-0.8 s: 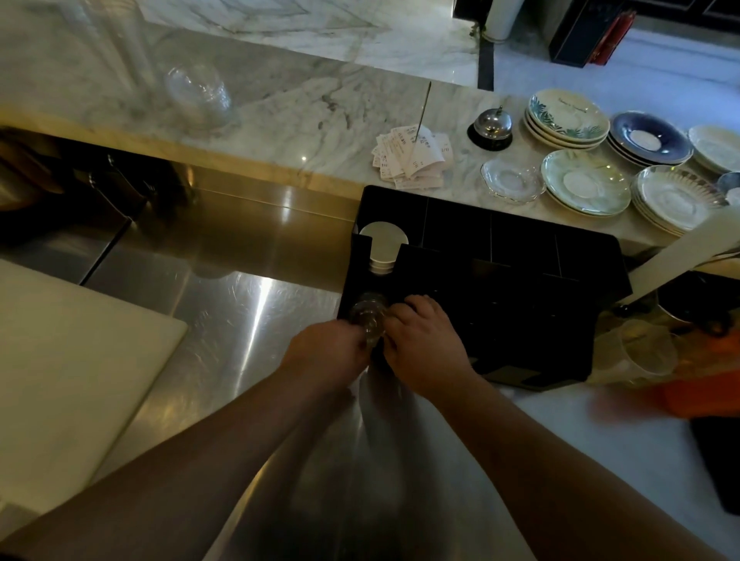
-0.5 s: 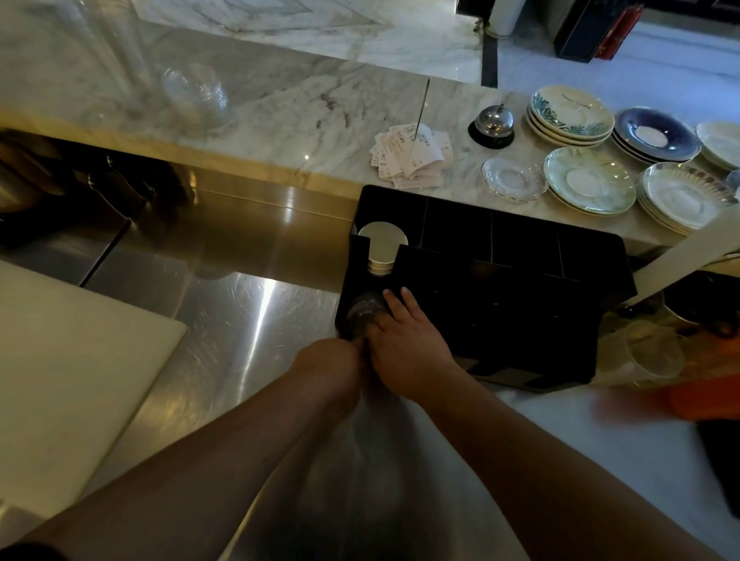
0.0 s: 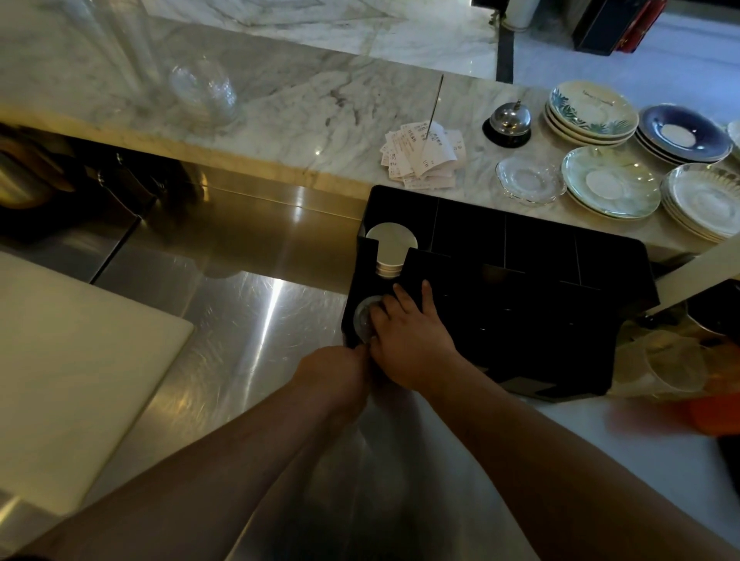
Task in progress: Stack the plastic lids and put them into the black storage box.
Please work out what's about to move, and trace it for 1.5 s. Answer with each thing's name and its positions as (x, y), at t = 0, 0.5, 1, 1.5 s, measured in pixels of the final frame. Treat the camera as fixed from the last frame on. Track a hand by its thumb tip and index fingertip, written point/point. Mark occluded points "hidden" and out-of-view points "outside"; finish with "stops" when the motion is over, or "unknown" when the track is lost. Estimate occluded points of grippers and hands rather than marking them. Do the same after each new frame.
stack of clear plastic lids: (369, 318) (365, 322) (372, 318) (383, 326)
left hand: (364, 379)/(362, 355) (371, 369)/(365, 361) (377, 382)/(376, 348) (388, 443)/(378, 399)
right hand: (371, 336)/(377, 304) (373, 343)/(375, 315) (382, 363)/(380, 321) (482, 468)/(480, 416)

